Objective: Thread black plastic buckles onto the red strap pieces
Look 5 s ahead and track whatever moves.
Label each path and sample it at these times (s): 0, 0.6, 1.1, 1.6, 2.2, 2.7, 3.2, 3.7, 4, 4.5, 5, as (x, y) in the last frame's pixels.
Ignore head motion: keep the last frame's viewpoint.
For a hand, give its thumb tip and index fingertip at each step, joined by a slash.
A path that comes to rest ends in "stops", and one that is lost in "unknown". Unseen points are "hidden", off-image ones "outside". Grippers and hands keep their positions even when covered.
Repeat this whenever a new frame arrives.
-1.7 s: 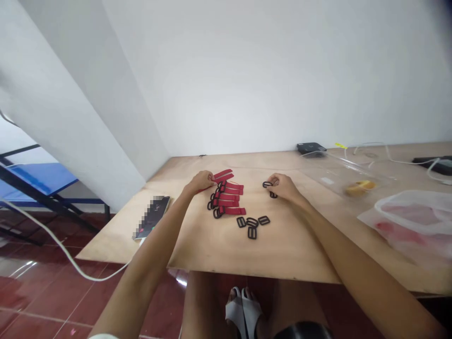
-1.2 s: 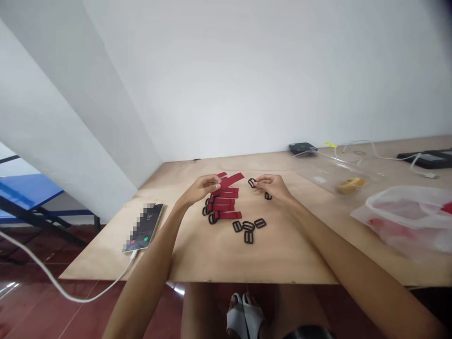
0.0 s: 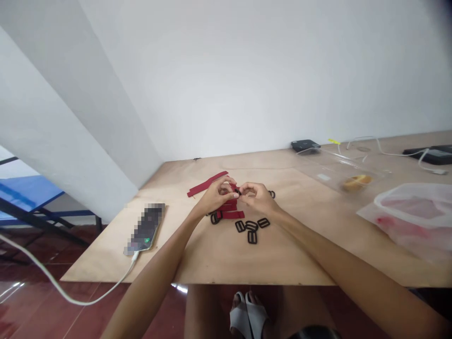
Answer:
red strap piece: (232, 187) (238, 185) (237, 183) (238, 190) (251, 176) (249, 177) (249, 179) (241, 184) (240, 184) (238, 185) (238, 188)
black plastic loop buckle: (239, 191) (254, 181) (256, 179) (263, 179) (270, 179) (269, 179) (269, 181) (262, 184) (261, 185) stops
black plastic slider buckle: (240, 226) (240, 226) (240, 226) (240, 226) (240, 225) (242, 216) (238, 193) (228, 182) (227, 183) (227, 184) (229, 186)
left hand: (239, 194)/(236, 186) (229, 186)/(227, 185) (232, 186)/(225, 185) (234, 190)/(228, 184) (239, 228)/(242, 220) (242, 222)/(245, 215) (239, 197)/(239, 191) (227, 185)/(228, 177) (226, 183)/(230, 178) (229, 184)/(231, 178) (232, 191)/(230, 183)
right hand: (238, 196)/(241, 194) (248, 183)/(258, 180) (247, 184)/(256, 178) (246, 191)/(248, 191) (257, 179)/(262, 180) (257, 180)/(260, 181) (253, 180)/(260, 180) (248, 183)/(249, 182) (247, 184)/(248, 184) (246, 185)/(247, 184) (245, 186)/(245, 187)

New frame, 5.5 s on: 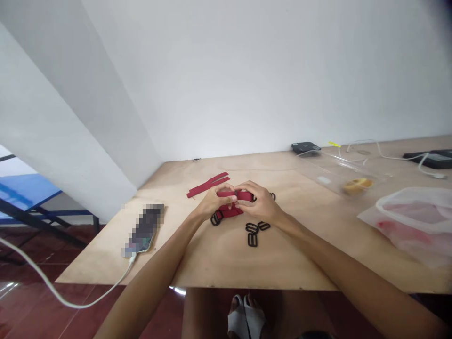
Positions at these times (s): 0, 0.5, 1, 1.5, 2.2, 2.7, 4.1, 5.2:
red strap piece: (239, 195) (231, 187) (234, 193) (235, 200) (236, 193) (235, 208) (233, 227) (233, 227)
red strap piece: (209, 186) (209, 186) (209, 186) (209, 186) (209, 186) (209, 186) (213, 184) (237, 188)
black plastic loop buckle: (254, 197) (246, 187) (243, 191) (244, 198) hidden hidden (213, 234) (213, 234)
black plastic loop buckle: (273, 196) (273, 196) (273, 196) (273, 196) (273, 196) (273, 196) (261, 187) (256, 187)
black plastic slider buckle: (235, 194) (243, 188) (240, 191) (240, 200) hidden hidden (218, 230) (218, 230)
left hand: (239, 199)/(235, 193) (216, 181)/(228, 182) (234, 196)/(231, 199) (234, 203)/(227, 206) (242, 199)/(241, 191) (236, 207)/(233, 203) (211, 189)/(210, 188) (229, 191)/(230, 188)
right hand: (238, 203)/(232, 191) (242, 195)/(242, 186) (240, 198)/(239, 188) (239, 207)/(236, 196) (240, 194)/(243, 190) (261, 181)/(263, 181) (261, 190)/(260, 189) (254, 188)/(257, 184)

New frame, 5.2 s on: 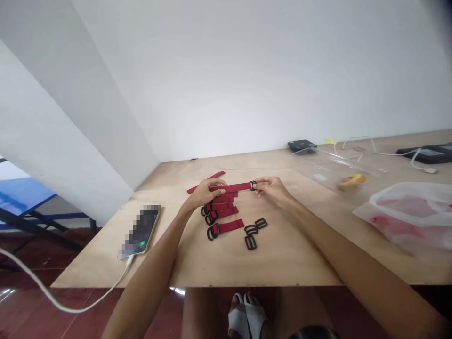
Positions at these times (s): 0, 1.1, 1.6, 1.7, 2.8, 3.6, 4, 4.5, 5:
red strap piece: (233, 187) (237, 186) (240, 187) (240, 187) (251, 177) (247, 178) (241, 182) (240, 185) (240, 192)
black plastic loop buckle: (253, 186) (253, 182) (260, 184) (260, 185) (271, 178) (269, 179) (263, 183) (262, 184) (253, 192)
black plastic slider buckle: (261, 224) (261, 224) (261, 224) (261, 224) (248, 206) (231, 184) (229, 181) (231, 183) (242, 192)
left hand: (226, 190)/(227, 187) (228, 186)/(227, 186) (234, 190)/(232, 183) (235, 190)/(232, 184) (251, 210)/(253, 208) (233, 183)/(235, 181) (231, 180)/(231, 176) (233, 183)/(232, 179) (239, 190)/(236, 187)
right hand: (251, 187)/(254, 183) (245, 185)/(249, 180) (245, 188)/(248, 186) (245, 188)/(249, 185) (254, 178)/(262, 179) (252, 180)/(256, 178) (248, 183)/(250, 182) (246, 185)/(247, 185) (239, 197)/(236, 189)

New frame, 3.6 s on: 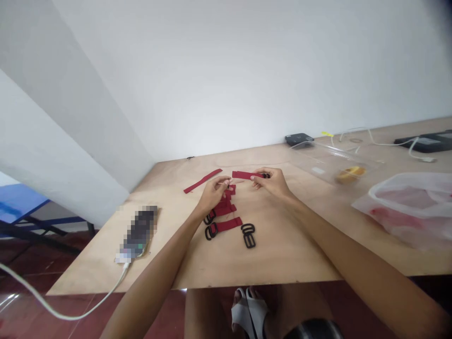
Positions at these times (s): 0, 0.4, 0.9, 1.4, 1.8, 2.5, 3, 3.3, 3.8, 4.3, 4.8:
red strap piece: (244, 175) (238, 180) (237, 182) (236, 190) (225, 185) (231, 193) (234, 188) (228, 191) (234, 222) (227, 231) (229, 231)
black plastic loop buckle: (266, 175) (260, 180) (259, 181) (249, 190) (243, 184) (243, 190) (244, 187) (232, 202) (206, 230) (203, 238) (205, 238)
black plastic loop buckle: (248, 228) (248, 228) (248, 228) (248, 228) (248, 228) (248, 228) (248, 228) (248, 228) (248, 228) (249, 224) (250, 187)
black plastic slider buckle: (228, 182) (226, 179) (228, 181) (239, 190) (240, 184) (238, 192) (240, 187) (232, 200) (216, 226) (210, 235) (212, 234)
left hand: (230, 181)/(232, 179) (227, 178)/(228, 174) (229, 181)/(229, 177) (235, 188)/(232, 185) (219, 184)/(225, 183) (231, 195)/(229, 197) (234, 189)/(229, 195) (240, 198)/(238, 184) (224, 232)/(223, 217) (213, 245)/(210, 226) (208, 178)/(206, 179)
right hand: (249, 177)/(254, 175) (245, 180)/(247, 179) (243, 183)/(244, 182) (236, 195)/(233, 187) (240, 193)/(239, 183) (237, 201)/(234, 190) (231, 194)/(233, 189) (237, 189)/(240, 187) (246, 219)/(246, 216) (252, 224)/(249, 224) (252, 189)/(253, 191)

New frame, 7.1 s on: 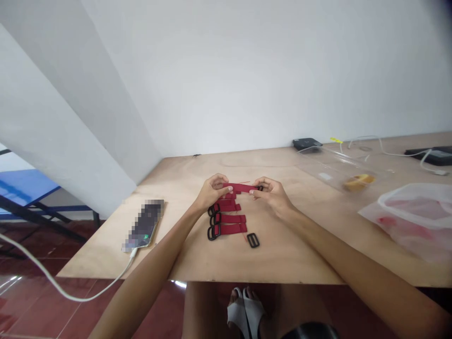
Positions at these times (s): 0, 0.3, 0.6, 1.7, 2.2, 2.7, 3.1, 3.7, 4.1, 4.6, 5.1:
red strap piece: (242, 187) (241, 190) (253, 182) (251, 183) (247, 182) (243, 187) (245, 195) (231, 187) (238, 200) (241, 202) (244, 196)
black plastic loop buckle: (260, 187) (259, 190) (273, 183) (272, 185) (268, 186) (265, 190) (259, 196) (251, 193) (248, 195) (251, 200) (234, 206)
black plastic slider buckle: (253, 240) (253, 240) (253, 240) (251, 241) (229, 187) (230, 185) (239, 195) (247, 191) (245, 195) (245, 201) (236, 204)
left hand: (234, 189)/(229, 183) (235, 190)/(232, 187) (243, 208)/(240, 204) (252, 247)/(258, 249) (229, 183)/(228, 181) (232, 187)/(231, 183) (240, 196)/(239, 191) (221, 189)/(230, 187) (236, 200)/(233, 205) (240, 203)/(235, 209) (243, 194)/(238, 203)
right hand: (250, 191)/(253, 186) (248, 193)/(247, 190) (259, 183)/(261, 183) (258, 185)/(260, 184) (256, 185)/(257, 184) (252, 190)/(248, 187) (244, 199)/(240, 190) (248, 195)/(244, 186) (245, 203)/(244, 193) (242, 211)/(239, 199) (239, 202)/(241, 194)

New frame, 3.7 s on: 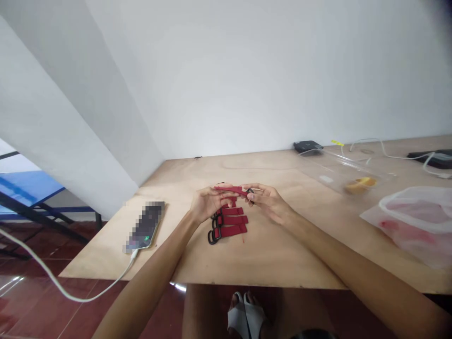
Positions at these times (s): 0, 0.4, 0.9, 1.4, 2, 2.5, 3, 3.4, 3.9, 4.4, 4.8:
red strap piece: (235, 219) (235, 219) (235, 219) (235, 219) (235, 219) (235, 219) (235, 219) (223, 218) (199, 210) (213, 201) (222, 196)
red strap piece: (234, 230) (234, 230) (234, 230) (234, 230) (234, 230) (234, 230) (234, 230) (224, 226) (204, 216) (228, 196) (223, 204)
red strap piece: (232, 189) (239, 202) (241, 204) (244, 198) (239, 206) (235, 244) (236, 234) (226, 242) (206, 228) (228, 207) (222, 209)
black plastic loop buckle: (251, 195) (248, 197) (251, 202) (235, 208) (209, 218) (212, 248) hidden hidden hidden hidden (208, 215)
black plastic slider buckle: (248, 193) (245, 197) (245, 203) (237, 206) (223, 211) (220, 246) hidden hidden hidden hidden (212, 212)
bunch of buckled red straps: (228, 199) (228, 199) (228, 199) (228, 199) (228, 199) (228, 199) (228, 199) (222, 198) (253, 200) (248, 206) (251, 203)
left hand: (221, 191)/(230, 189) (236, 202)/(233, 207) (240, 205)/(236, 211) (244, 196)/(238, 205) (235, 221)/(236, 203) (221, 253)/(224, 236) (235, 232)/(232, 206) (221, 239)/(219, 216) (200, 226)/(197, 208) (238, 201)/(235, 186) (267, 224)/(262, 194)
right hand: (248, 197)/(244, 188) (246, 205)/(245, 195) (242, 213)/(240, 201) (239, 204)/(241, 196) (248, 206)/(253, 204) (248, 243)/(254, 245) (237, 196)/(235, 195) (208, 199)/(215, 184) (248, 200)/(249, 186) (253, 194)/(248, 184) (261, 193)/(254, 191)

